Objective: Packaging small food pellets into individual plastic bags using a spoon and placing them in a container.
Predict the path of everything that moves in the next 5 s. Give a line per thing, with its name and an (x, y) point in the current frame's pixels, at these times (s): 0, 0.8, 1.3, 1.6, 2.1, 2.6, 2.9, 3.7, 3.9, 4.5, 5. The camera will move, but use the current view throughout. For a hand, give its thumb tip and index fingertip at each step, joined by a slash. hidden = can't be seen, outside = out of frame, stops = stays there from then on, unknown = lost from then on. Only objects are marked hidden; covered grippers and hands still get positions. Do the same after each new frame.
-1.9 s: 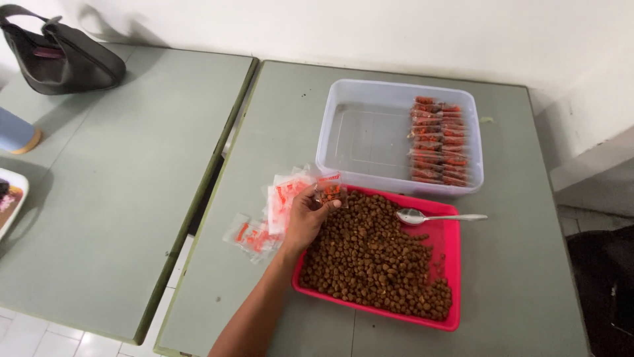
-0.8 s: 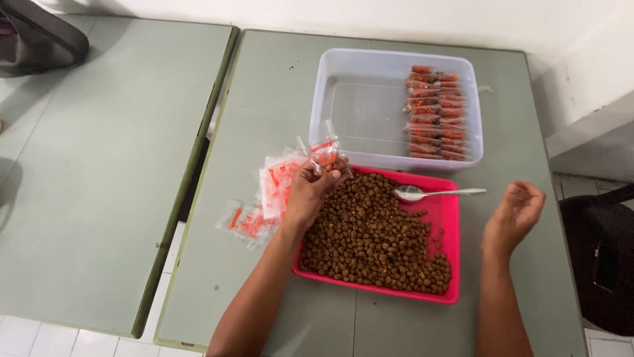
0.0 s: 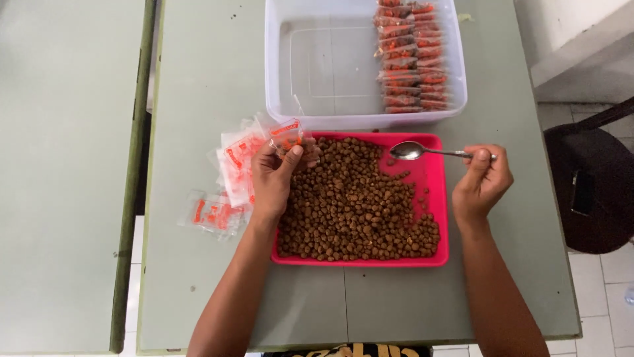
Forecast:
small clear plastic bag with orange print and pellets: (293, 138) (307, 152) (303, 155) (307, 162) (301, 149) (291, 141) (288, 142) (296, 146) (299, 146) (303, 158) (306, 150)
metal spoon: (441, 153) (428, 157) (420, 148) (396, 135) (441, 120) (431, 159) (422, 164) (422, 156) (427, 157) (397, 139) (386, 120)
left hand: (301, 146)/(303, 138) (305, 148)/(315, 143) (324, 169)/(311, 162) (330, 175)/(316, 167) (313, 162)/(313, 141) (277, 139)/(298, 132) (291, 145)/(296, 131) (316, 152)/(311, 134) (321, 157)/(313, 138) (318, 169)/(318, 150) (320, 169)/(314, 144)
right hand: (487, 147)/(466, 152) (477, 139)/(458, 148) (487, 127)/(471, 138) (461, 107)/(447, 121) (508, 124)/(497, 120) (467, 142)/(460, 146) (447, 150)/(450, 146) (461, 142)/(445, 151) (472, 143)/(455, 149) (461, 104)/(440, 121) (461, 138)/(440, 122)

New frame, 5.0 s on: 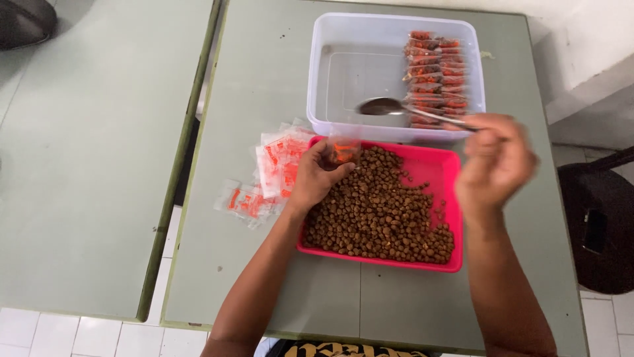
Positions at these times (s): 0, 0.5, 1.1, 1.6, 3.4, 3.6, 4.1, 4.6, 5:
small clear plastic bag with orange print and pellets: (343, 148) (342, 147) (376, 119) (395, 112) (391, 109) (395, 108) (399, 107) (397, 109) (394, 112)
metal spoon: (428, 114) (463, 172) (449, 173) stops
left hand: (354, 165)/(350, 144) (347, 150)/(354, 145) (373, 112)/(387, 114) (393, 120)/(398, 111) (255, 272)/(253, 279) (330, 143)/(331, 148) (387, 113)/(386, 112) (382, 110)/(383, 112) (407, 133)/(406, 118)
right hand: (488, 134)/(469, 124) (499, 165)/(490, 167) (421, 161)/(426, 129) (399, 121)/(390, 111) (406, 114)/(398, 112) (412, 113)/(403, 110) (414, 112)/(405, 107) (413, 114)/(408, 118) (412, 113)/(407, 113)

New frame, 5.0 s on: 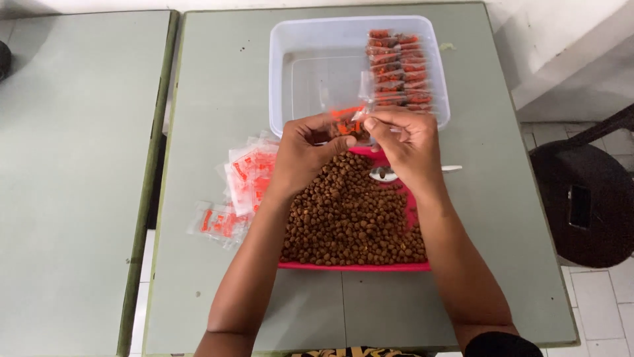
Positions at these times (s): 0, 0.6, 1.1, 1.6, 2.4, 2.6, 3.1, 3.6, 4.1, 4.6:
small clear plastic bag with orange print and pellets: (348, 119) (353, 150) (358, 161) (311, 163) (301, 166) (300, 165) (301, 165) (301, 165) (302, 166) (305, 170)
metal spoon: (414, 171) (414, 171) (414, 171) (414, 171) (414, 163) (411, 164) (426, 161) (414, 166) (411, 168) (416, 170)
left hand: (363, 139)/(360, 124) (354, 157)/(362, 138) (355, 169)/(367, 148) (324, 176)/(317, 168) (313, 178)/(304, 160) (314, 178)/(305, 161) (315, 178)/(306, 160) (315, 178)/(306, 159) (314, 178)/(305, 160) (318, 180)/(313, 166)
right hand: (366, 118)/(362, 119) (368, 160)/(372, 155) (376, 181)/(389, 199) (437, 153)/(446, 134) (434, 163)/(429, 159) (432, 160)/(425, 161) (453, 157)/(446, 162) (440, 160)/(433, 165) (438, 158)/(429, 165) (449, 154)/(441, 154)

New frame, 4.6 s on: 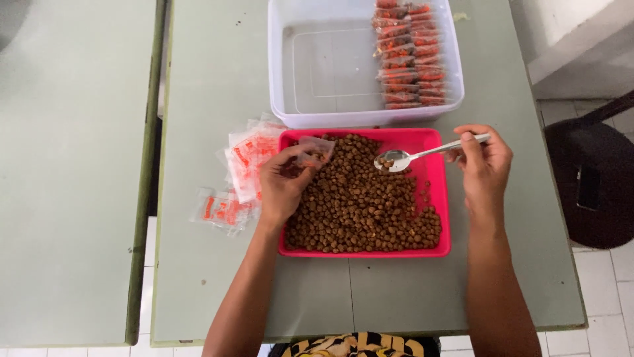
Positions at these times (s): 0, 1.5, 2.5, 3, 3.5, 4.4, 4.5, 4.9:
small clear plastic bag with orange print and pellets: (311, 154) (307, 159) (371, 124) (368, 131) (371, 118) (373, 128) stops
metal spoon: (430, 152) (427, 158) (420, 161) stops
left hand: (325, 163)/(319, 149) (312, 155)/(314, 149) (362, 122)/(355, 123) (360, 119)/(353, 110) (355, 122)/(357, 111) (378, 148)/(364, 105) (379, 144)/(364, 105) (383, 147)/(363, 124)
right hand: (464, 134)/(456, 134) (448, 152)/(461, 142) (390, 122)/(383, 114) (384, 121)/(385, 113) (391, 114)/(396, 100) (390, 119)/(393, 102) (380, 133)/(383, 113) (383, 134)/(391, 106)

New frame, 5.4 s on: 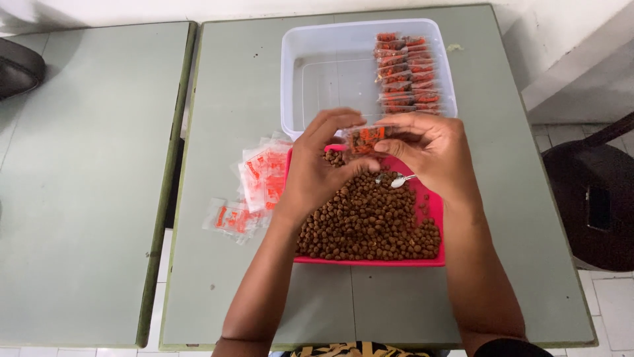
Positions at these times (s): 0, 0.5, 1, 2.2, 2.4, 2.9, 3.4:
small clear plastic bag with orange print and pellets: (367, 140) (370, 156) (409, 85) (385, 40) stops
left hand: (381, 164)/(366, 117) (368, 167)/(373, 139) (414, 95)/(410, 67) (377, 47)/(383, 46) (376, 46)/(380, 49) (374, 53)/(376, 56) (371, 49)/(375, 55)
right hand: (377, 144)/(379, 123) (406, 174)/(395, 129) (429, 100)/(430, 55) (397, 32)/(396, 20) (400, 36)/(394, 28) stops

